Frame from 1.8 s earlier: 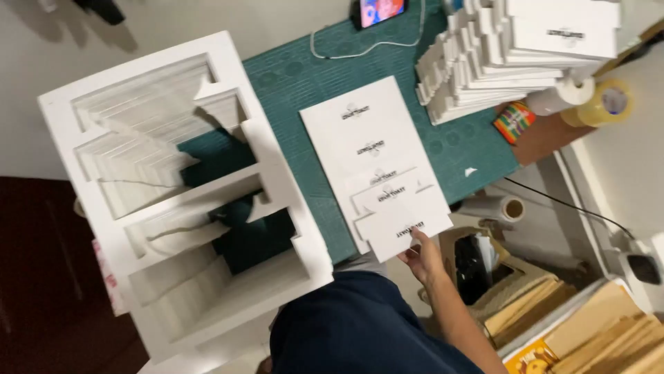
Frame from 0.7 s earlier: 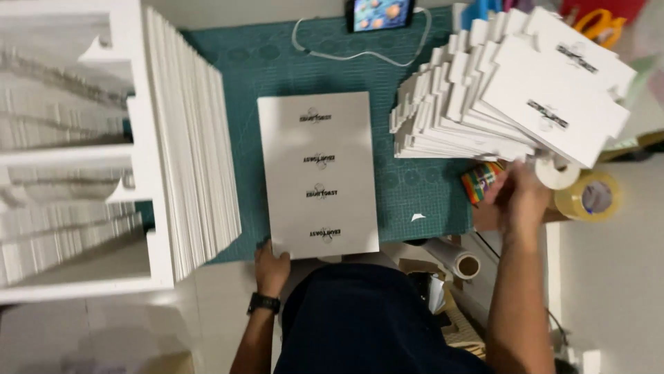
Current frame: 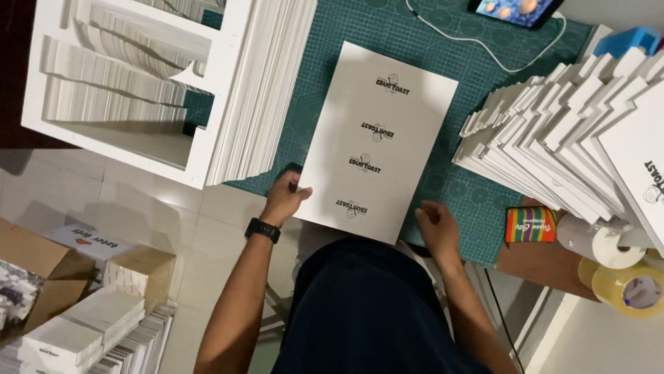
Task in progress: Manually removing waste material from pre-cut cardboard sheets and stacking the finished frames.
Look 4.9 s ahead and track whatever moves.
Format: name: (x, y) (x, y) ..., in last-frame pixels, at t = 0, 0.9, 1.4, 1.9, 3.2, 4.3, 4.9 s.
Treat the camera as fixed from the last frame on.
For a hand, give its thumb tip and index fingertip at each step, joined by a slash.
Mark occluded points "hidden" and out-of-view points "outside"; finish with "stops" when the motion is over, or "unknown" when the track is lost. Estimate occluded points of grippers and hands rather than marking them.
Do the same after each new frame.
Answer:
left hand: (312, 190)/(303, 180) (332, 149)/(315, 149) (337, 169)/(322, 169) (314, 193)/(299, 186) (322, 207)/(302, 205) (324, 185)/(309, 195) (325, 192)/(313, 200)
right hand: (416, 209)/(423, 204) (333, 163)/(338, 179) (332, 165)/(338, 179) (322, 173)/(334, 189) (309, 202)/(332, 212) (321, 204)/(333, 213) (334, 199)/(337, 208)

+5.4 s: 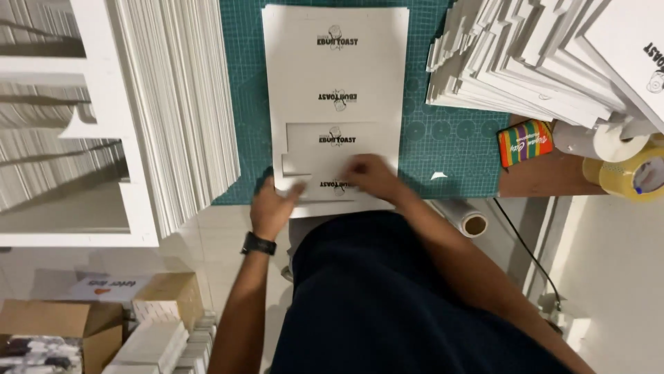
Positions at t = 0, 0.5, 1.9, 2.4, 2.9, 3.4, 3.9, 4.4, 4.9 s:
bunch of pre-cut white cardboard sheets: (335, 112) (332, 121) (329, 117) (326, 111) (323, 116) stops
left hand: (307, 185)/(283, 186) (288, 204)/(256, 171) (375, 169)/(335, 110) (368, 207)/(363, 142) (371, 207)/(359, 143) (368, 199)/(360, 141) (357, 194)/(361, 141) (349, 219)/(347, 184) (340, 180)/(337, 164)
right hand: (344, 177)/(347, 177) (392, 151)/(391, 148) (371, 181)/(378, 177) (381, 182)/(379, 192) (360, 181)/(376, 187) (359, 185)/(367, 196) (355, 192)/(369, 201) (370, 186)/(372, 190) (359, 164)/(364, 156)

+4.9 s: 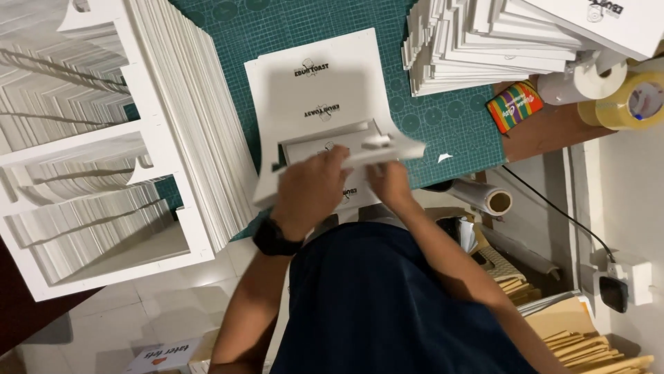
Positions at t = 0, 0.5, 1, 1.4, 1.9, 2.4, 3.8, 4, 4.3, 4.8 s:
bunch of pre-cut white cardboard sheets: (324, 121) (328, 114) (331, 119) (328, 129) (332, 134) stops
bunch of white die-cut box blanks: (342, 187) (342, 199) (387, 217) (495, 276) outside outside stops
left hand: (351, 169)/(345, 157) (343, 167)/(341, 151) (347, 174)/(346, 158) (349, 206)/(347, 194) (353, 212)/(350, 200) (355, 216)/(351, 205) (355, 210)/(349, 207) (353, 208)/(348, 200) stops
right hand: (366, 162)/(369, 155) (342, 179)/(344, 158) (425, 216)/(421, 210) (525, 252)/(508, 244) outside/(651, 14) outside (650, 136)/(663, 148) outside unknown

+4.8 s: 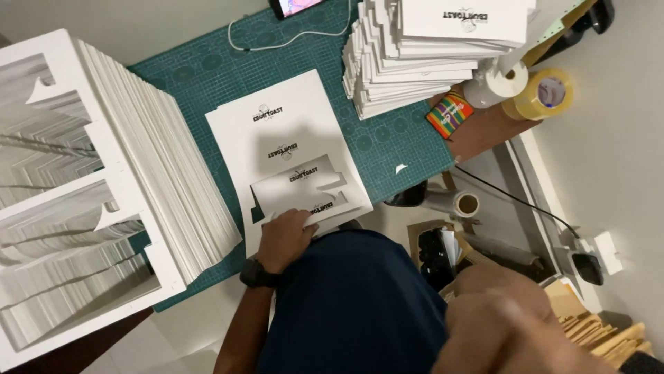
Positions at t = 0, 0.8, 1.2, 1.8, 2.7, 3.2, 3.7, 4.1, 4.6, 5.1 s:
bunch of pre-cut white cardboard sheets: (286, 161) (286, 157) (286, 149) (273, 170) (277, 147) (291, 168) stops
left hand: (316, 226)/(310, 218) (310, 209)/(304, 206) (300, 183)/(294, 176) (256, 219)/(265, 161) (254, 205)/(267, 126) (257, 125)/(263, 127) (298, 251)/(263, 240) (280, 260)/(259, 235) (282, 251)/(260, 234) (279, 248)/(262, 233)
right hand: outside (511, 330)/(511, 327) outside (377, 208)/(378, 185) (368, 194)/(361, 184) (352, 187)/(358, 188) (342, 197)/(363, 182) (356, 229)/(341, 195) (358, 227)/(345, 198) (360, 214)/(364, 188)

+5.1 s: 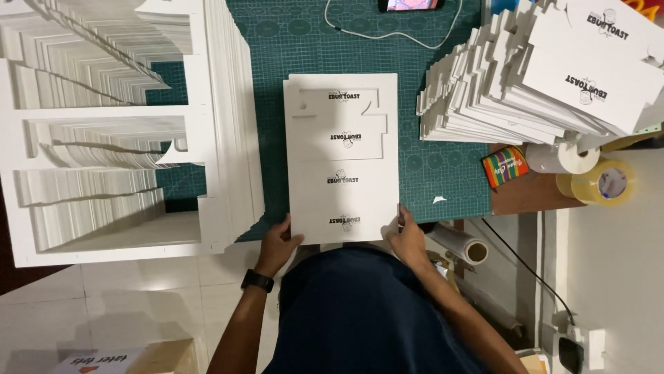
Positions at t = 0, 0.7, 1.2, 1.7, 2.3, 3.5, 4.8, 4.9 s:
bunch of pre-cut white cardboard sheets: (343, 161) (342, 159) (345, 161) (342, 164) (340, 163) (336, 172) stops
left hand: (303, 235)/(289, 214) (316, 240)/(295, 214) (312, 214)/(299, 221) (310, 217)/(299, 227) (316, 209)/(298, 213) (364, 241)/(366, 184) (369, 185)/(320, 152) (369, 183)/(319, 151)
right hand: (391, 231)/(403, 207) (387, 242)/(400, 213) (310, 216)/(324, 229) (312, 211)/(322, 226) (311, 213)/(321, 226) (381, 231)/(374, 243) (371, 182)/(382, 183) (370, 182)/(381, 183)

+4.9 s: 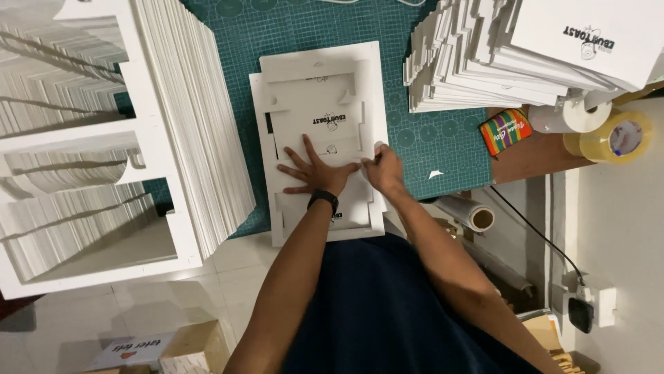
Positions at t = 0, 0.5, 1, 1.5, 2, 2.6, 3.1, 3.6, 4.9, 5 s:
left hand: (358, 164)/(302, 135) (359, 162)/(301, 135) (356, 156)/(299, 135) (360, 158)/(301, 135) (357, 158)/(300, 135) (356, 166)/(306, 134) (299, 178)/(265, 172) (296, 175)/(289, 171) (301, 189)/(288, 197) (305, 198)/(291, 203)
right hand: (362, 161)/(373, 160) (361, 175)/(375, 165) (364, 179)/(368, 173) (362, 178)/(371, 171) (360, 178)/(370, 175) (360, 174)/(369, 163) (367, 165)/(373, 154) (318, 170)/(323, 180) (302, 175)/(313, 184) (302, 176)/(314, 184)

